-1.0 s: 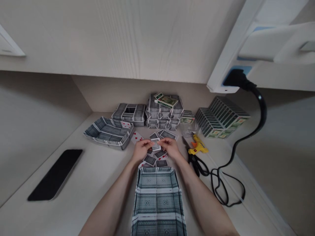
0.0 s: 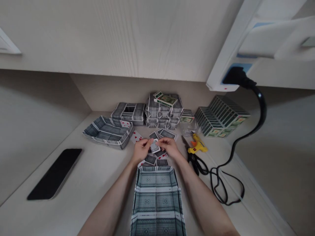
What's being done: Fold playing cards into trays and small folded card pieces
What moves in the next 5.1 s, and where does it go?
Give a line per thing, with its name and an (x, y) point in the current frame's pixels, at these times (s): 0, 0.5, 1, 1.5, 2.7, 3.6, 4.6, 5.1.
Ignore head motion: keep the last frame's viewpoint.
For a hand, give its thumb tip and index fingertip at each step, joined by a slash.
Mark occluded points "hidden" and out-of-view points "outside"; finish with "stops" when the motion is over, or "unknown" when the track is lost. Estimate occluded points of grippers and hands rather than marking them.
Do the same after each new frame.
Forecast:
folded gray-backed playing card: (155, 146) (156, 142) (156, 142) (156, 142) (156, 140) (154, 146) stops
left hand: (153, 140)/(149, 149) (156, 142)/(154, 151) (157, 143)/(154, 152) (157, 143)/(154, 152) (155, 142)/(155, 151) (153, 141)/(151, 146) stops
right hand: (157, 143)/(157, 144) (159, 140)/(159, 141) (159, 140)/(160, 140) (159, 140)/(160, 140) (159, 141)/(159, 136) (156, 143)/(157, 144) stops

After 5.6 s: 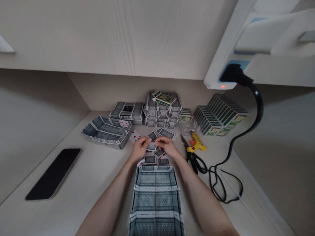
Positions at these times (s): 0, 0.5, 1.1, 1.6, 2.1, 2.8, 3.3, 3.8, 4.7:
folded gray-backed playing card: (152, 146) (152, 146) (154, 144) (148, 133) (150, 142) (149, 144) hidden hidden hidden
red queen playing card: hidden hidden hidden (166, 134) (165, 134) (167, 131) (156, 135) (155, 137) (152, 137)
left hand: (151, 139)/(147, 146) (152, 139)/(149, 146) (152, 139)/(150, 147) (144, 135)/(145, 138) (147, 136)/(147, 140) (147, 137)/(147, 136) (154, 145)/(150, 131) (157, 148)/(149, 129) (153, 145)/(147, 133)
right hand: (155, 144)/(156, 144) (154, 143)/(156, 144) (156, 140)/(159, 143) (167, 138)/(171, 131) (166, 138)/(169, 131) (172, 136)/(170, 131) (161, 137)/(163, 129) (158, 138)/(159, 131) (155, 147)/(157, 130)

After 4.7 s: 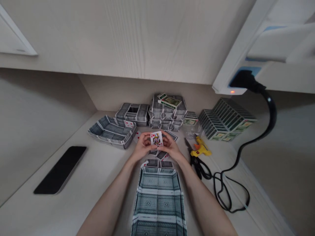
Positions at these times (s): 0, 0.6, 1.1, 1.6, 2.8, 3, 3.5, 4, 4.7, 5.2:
left hand: (157, 147)/(151, 135) (156, 144)/(154, 138) (154, 142)/(154, 138) (155, 142)/(153, 137) (157, 143)/(155, 141) (157, 143)/(155, 142) stops
right hand: (159, 149)/(161, 132) (159, 145)/(160, 139) (158, 143)/(159, 143) (156, 146)/(157, 143) (159, 142)/(160, 143) (159, 143)/(160, 142) (159, 143)/(159, 143) stops

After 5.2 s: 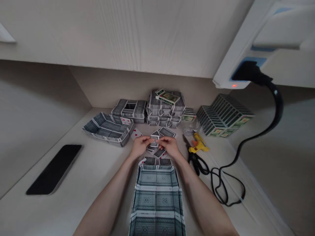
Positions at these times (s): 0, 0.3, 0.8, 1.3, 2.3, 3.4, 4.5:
left hand: (154, 140)/(154, 141) (154, 140)/(154, 141) (154, 139)/(153, 143) (154, 139)/(152, 143) (155, 139)/(155, 146) (155, 139)/(153, 147) (155, 139)/(152, 148)

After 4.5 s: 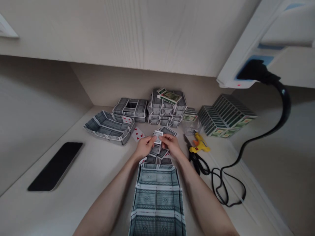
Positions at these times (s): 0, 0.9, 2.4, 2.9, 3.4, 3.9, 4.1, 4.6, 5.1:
red queen playing card: (158, 137) (157, 136) (158, 141) (158, 141) (158, 141) (156, 143) (156, 144) (150, 138) (152, 141)
left hand: (156, 138)/(153, 147) (154, 135)/(156, 141) (157, 139)/(153, 147) (157, 138)/(154, 146) (155, 139)/(152, 147) (155, 138)/(152, 145) (155, 139)/(152, 145) (149, 135)/(146, 142) (150, 138)/(151, 137)
right hand: (160, 138)/(160, 141) (164, 140)/(159, 132) (160, 137)/(161, 140) (162, 136)/(162, 139) (161, 136)/(161, 140) (158, 138)/(159, 142) (157, 139)/(158, 142) (169, 135)/(172, 131) (166, 136)/(172, 132)

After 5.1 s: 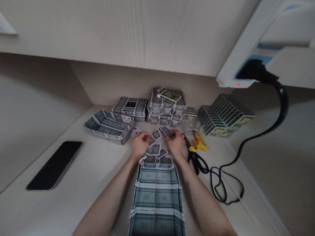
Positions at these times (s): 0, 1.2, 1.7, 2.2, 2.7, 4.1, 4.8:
ace of spades playing card: (167, 132) (161, 132) (156, 134) (155, 133) (156, 133) (158, 138) (158, 139)
left hand: (150, 137)/(151, 136) (159, 144)/(154, 129) (159, 145)/(151, 126) (159, 144)/(149, 126) (160, 145)/(152, 126) (155, 139)/(154, 138) (156, 140)/(155, 140)
right hand: (166, 135)/(172, 131) (168, 131)/(166, 135) (161, 134)/(162, 136) unknown

